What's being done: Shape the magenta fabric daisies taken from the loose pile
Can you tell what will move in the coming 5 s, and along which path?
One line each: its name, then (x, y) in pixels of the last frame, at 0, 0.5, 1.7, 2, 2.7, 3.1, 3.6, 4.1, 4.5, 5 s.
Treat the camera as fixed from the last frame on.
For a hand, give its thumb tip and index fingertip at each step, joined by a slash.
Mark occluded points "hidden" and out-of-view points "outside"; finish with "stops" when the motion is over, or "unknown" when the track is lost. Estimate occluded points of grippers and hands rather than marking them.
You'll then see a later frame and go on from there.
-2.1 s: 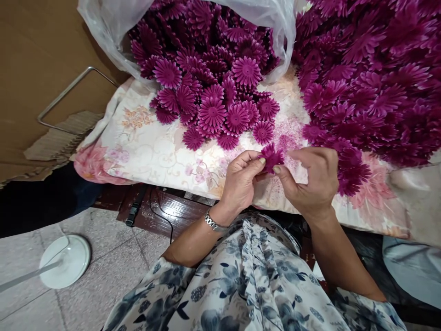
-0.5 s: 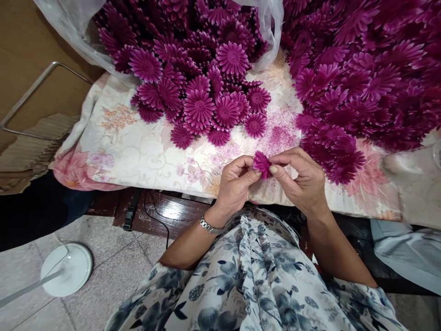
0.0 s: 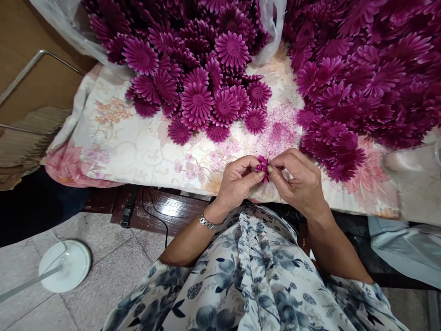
magenta fabric daisy: hidden hidden hidden hidden (288, 157) (383, 129) hidden hidden hidden hidden
left hand: (268, 174)/(262, 175) (262, 168)/(255, 168) (266, 164)/(257, 168) (266, 162)/(260, 170) (266, 164)/(260, 172) (264, 164)/(259, 170) (268, 167)/(268, 169) (266, 164)/(258, 173) (266, 172)/(262, 171) (264, 170)/(260, 175)
right hand: (273, 166)/(272, 171) (358, 128)/(357, 125) (385, 126)/(376, 116) (290, 158)/(294, 145) (293, 156)/(287, 163) (357, 130)/(381, 102) (273, 170)/(273, 174) (267, 173)/(269, 167) (263, 174)/(269, 172) (267, 176)/(268, 173)

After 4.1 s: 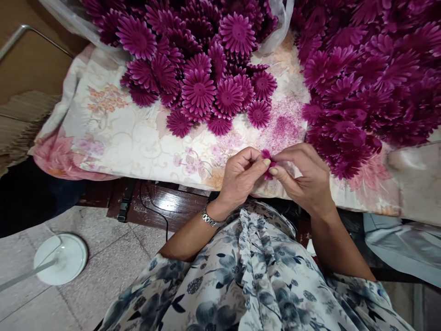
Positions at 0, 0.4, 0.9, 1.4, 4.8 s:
small stack of magenta fabric daisies: (267, 163) (269, 163) (268, 162) (267, 160) (269, 154)
left hand: (271, 159)/(262, 168) (271, 168)/(266, 166) (268, 165)/(264, 170) (263, 161)/(262, 167) (267, 153)/(258, 154)

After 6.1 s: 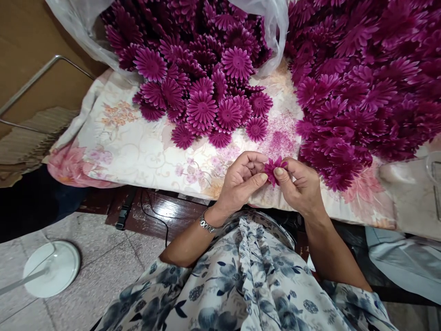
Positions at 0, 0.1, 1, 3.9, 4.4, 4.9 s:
small stack of magenta fabric daisies: (275, 169) (275, 169) (273, 170) hidden (266, 148) (254, 158)
left hand: (268, 174)/(267, 161) (270, 174)/(267, 160) (265, 173)/(263, 175) unknown
right hand: (276, 170)/(281, 183) (276, 169)/(282, 185) (283, 170)/(272, 158) (270, 123)/(269, 131) (272, 154)/(267, 156) (393, 176)/(410, 170)

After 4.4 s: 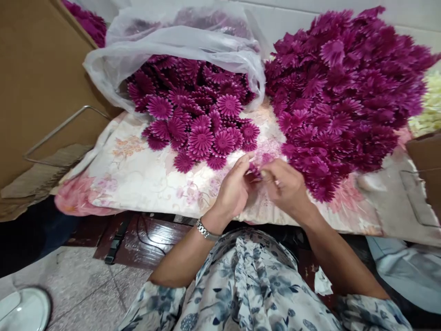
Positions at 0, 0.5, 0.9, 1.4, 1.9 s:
small stack of magenta fabric daisies: (256, 169) (246, 178) (250, 183) (251, 185) (256, 184)
left hand: (250, 160)/(255, 156) (247, 160)/(252, 161) (251, 168)/(257, 169) (244, 166)/(261, 171) (247, 166)/(267, 168)
right hand: (261, 174)/(257, 175) (369, 184)/(381, 178) (369, 186)/(371, 183) (367, 183)/(373, 180) (310, 208)/(306, 195)

